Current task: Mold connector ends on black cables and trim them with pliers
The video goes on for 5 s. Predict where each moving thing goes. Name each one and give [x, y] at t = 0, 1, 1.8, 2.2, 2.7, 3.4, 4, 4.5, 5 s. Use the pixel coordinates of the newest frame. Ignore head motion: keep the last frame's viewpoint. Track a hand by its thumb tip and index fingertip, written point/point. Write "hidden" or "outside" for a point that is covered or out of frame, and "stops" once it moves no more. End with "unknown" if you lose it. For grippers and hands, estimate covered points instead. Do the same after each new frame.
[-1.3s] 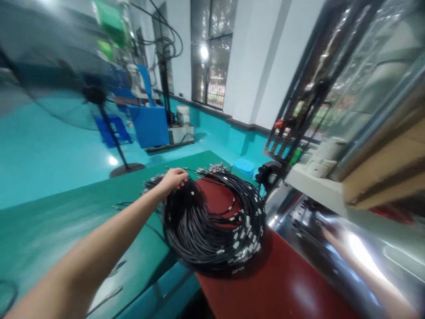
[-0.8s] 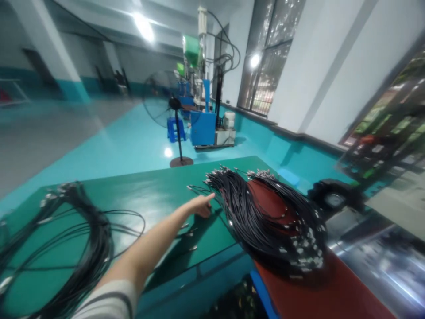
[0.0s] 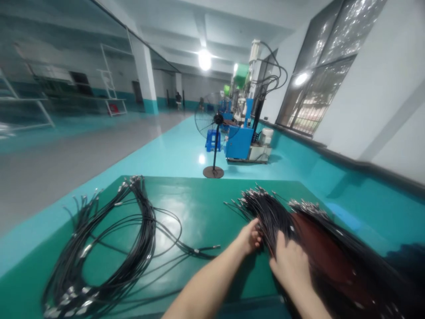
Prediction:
large bundle of black cables: [282, 239] [268, 270] [254, 257] [255, 257] [254, 256] [257, 259] [255, 251] [256, 257] [260, 256]
left hand: [259, 218]/[261, 228] [248, 224]/[255, 225] [238, 219]/[245, 221] [237, 220]/[247, 220] [238, 225]/[243, 223] [239, 221]/[247, 219] stops
right hand: [280, 254]/[282, 234] [260, 220]/[264, 222] [251, 211]/[263, 201] [242, 209]/[244, 209] [249, 209]/[249, 207] [254, 207]/[257, 209] [229, 192]/[228, 200] [232, 211]/[234, 214] [250, 212]/[249, 214]

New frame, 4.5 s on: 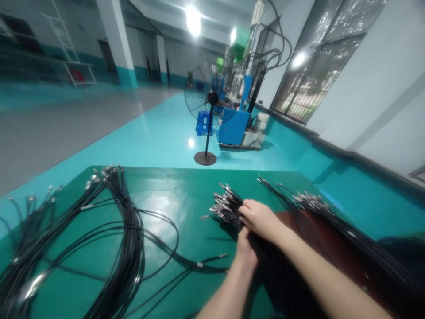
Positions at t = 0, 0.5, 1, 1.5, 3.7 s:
large bundle of black cables: [267, 261] [271, 259] [266, 250] [268, 249] [244, 214]
right hand: [241, 213]/[243, 215] [261, 212]/[259, 215] [282, 204]/[285, 202] [281, 207]/[274, 199] [252, 204]/[247, 199]

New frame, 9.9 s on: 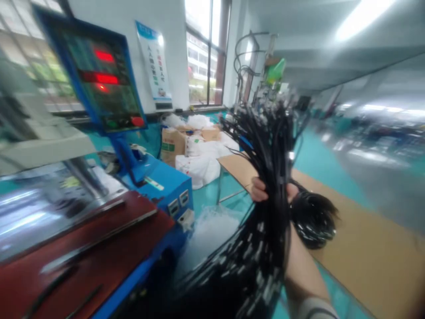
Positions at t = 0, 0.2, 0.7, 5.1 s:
large bundle of black cables: [256, 261] [321, 247] [300, 223] hidden
right hand: [284, 179]/[245, 183] [342, 153]/[305, 167] [285, 172]/[286, 169] unknown

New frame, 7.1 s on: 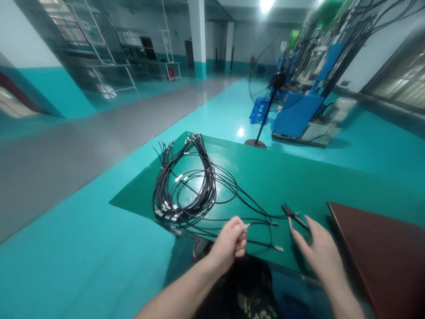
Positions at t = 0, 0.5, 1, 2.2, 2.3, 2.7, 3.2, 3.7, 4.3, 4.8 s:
pliers with dark green handles: [294, 222] [300, 226] [309, 258] [315, 281] [312, 280] [309, 279] [311, 280] [291, 270] [268, 285] [274, 298]
single black cable with metal connector: [216, 217] [219, 210] [246, 199] [258, 204] [258, 204] [259, 204] [259, 206] [253, 204] [248, 200] [249, 206]
left hand: [249, 226]/[242, 230] [240, 218]/[237, 220] [272, 231]/[270, 236] [287, 251]/[286, 259] [285, 251]/[284, 260] [281, 249]/[278, 256] [279, 257]/[275, 259] [262, 258]/[259, 261] [242, 267]/[239, 270] [243, 278]/[239, 279]
right hand: [290, 231]/[300, 217] [301, 240]/[308, 232] [325, 298]/[318, 256] [341, 309]/[320, 265] [338, 308]/[317, 265] [336, 308]/[314, 268] [345, 309]/[314, 266] [323, 289]/[290, 257] [299, 308]/[271, 272] outside/[272, 281]

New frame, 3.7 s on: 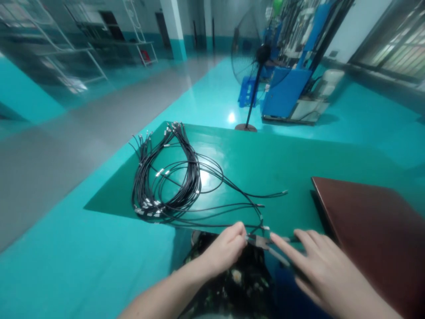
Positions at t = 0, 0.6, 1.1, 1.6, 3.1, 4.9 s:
pliers with dark green handles: [274, 247] [253, 264] [259, 274] [267, 277] [265, 275] [274, 282]
single black cable with metal connector: [236, 189] [232, 186] [234, 191] [238, 192] [237, 190] [236, 199]
left hand: [246, 240]/[242, 243] [229, 250]/[226, 253] [230, 260]/[226, 262] [242, 256]/[242, 273] [242, 258]/[242, 273] [244, 274]/[239, 280]
right hand: [304, 260]/[273, 235] [282, 279]/[256, 251] [285, 288]/[257, 259] [295, 301]/[272, 264] [288, 295]/[269, 262] [302, 302]/[282, 313]

